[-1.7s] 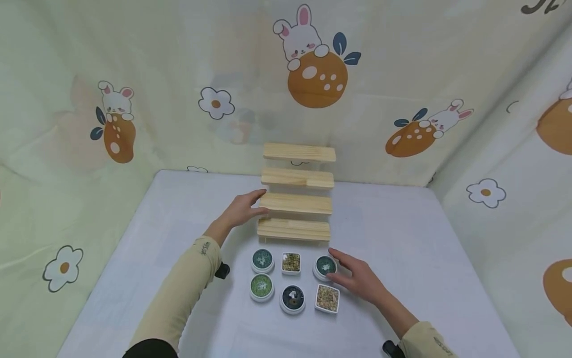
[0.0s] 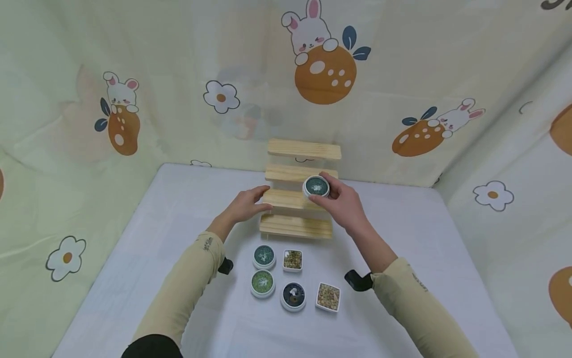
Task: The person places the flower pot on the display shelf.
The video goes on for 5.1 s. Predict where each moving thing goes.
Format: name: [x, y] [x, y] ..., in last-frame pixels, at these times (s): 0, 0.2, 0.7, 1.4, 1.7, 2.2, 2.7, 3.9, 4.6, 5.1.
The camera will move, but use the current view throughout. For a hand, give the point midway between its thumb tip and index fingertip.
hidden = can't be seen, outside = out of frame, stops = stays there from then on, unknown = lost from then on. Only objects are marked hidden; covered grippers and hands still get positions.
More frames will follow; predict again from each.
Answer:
round white pot with teal top: [316, 187] [312, 175] [308, 164] [300, 142] stops
right hand: [323, 185] [320, 173] [316, 161] [308, 139] [307, 139] [305, 140] [304, 140] [329, 187] [332, 232] [330, 266]

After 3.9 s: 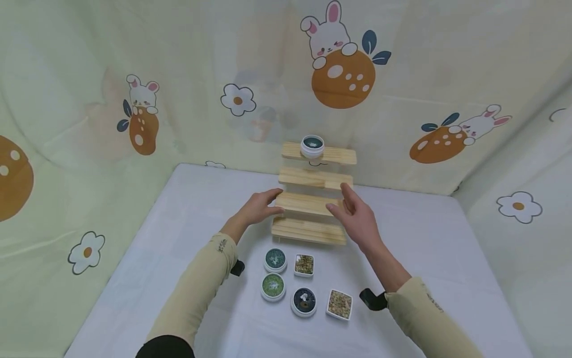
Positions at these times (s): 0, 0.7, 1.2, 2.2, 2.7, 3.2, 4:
square white pot with tan pebbles: [340, 304] [340, 304] [340, 304] [339, 304] [338, 288] [341, 254] [354, 187]
right hand: [344, 192] [346, 238] [343, 273] [341, 295] [341, 281] [345, 249] [359, 184]

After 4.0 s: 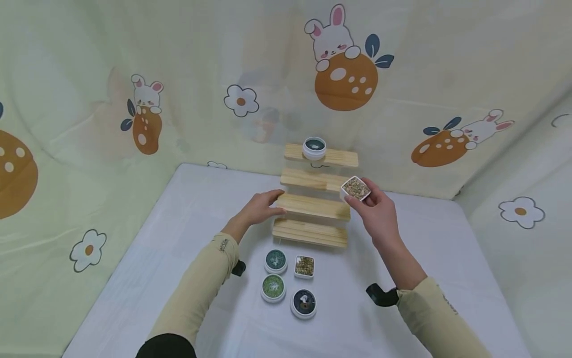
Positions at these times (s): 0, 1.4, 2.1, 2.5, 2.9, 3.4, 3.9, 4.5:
square white pot with tan pebbles: [356, 189] [349, 152] stops
right hand: [361, 187] [356, 150] [356, 148] [354, 149] [360, 155] [358, 179] [344, 211] [328, 243]

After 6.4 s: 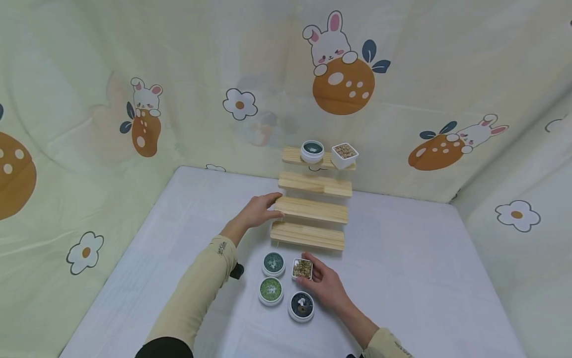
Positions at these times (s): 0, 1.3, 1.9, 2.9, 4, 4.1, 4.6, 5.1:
square white pot with green-brown pebbles: [302, 270] [307, 245] [316, 211] [314, 185] [307, 177] stops
right hand: [309, 263] [313, 239] [322, 207] [322, 181] [313, 174] stops

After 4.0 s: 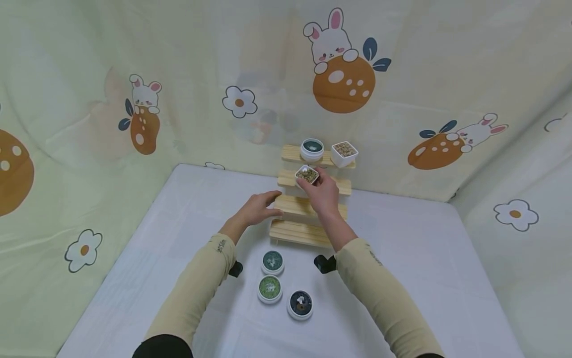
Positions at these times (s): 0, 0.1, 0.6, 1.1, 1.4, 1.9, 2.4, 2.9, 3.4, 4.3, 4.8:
right hand: [313, 173] [312, 173] [313, 171] [313, 173] [319, 177] [325, 193] [325, 220] [319, 251] [313, 283] [305, 297] [303, 292]

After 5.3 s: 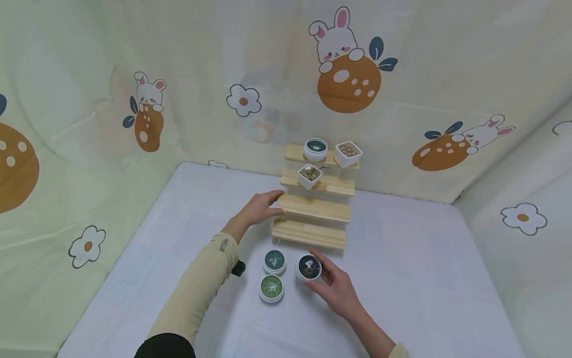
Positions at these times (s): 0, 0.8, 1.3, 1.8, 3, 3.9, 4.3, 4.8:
round white pot with black top: [309, 267] [330, 216] [338, 196] [340, 188] [339, 180] stops
right hand: [316, 262] [336, 211] [346, 193] [348, 185] [347, 176] [351, 190] [348, 202] [340, 215]

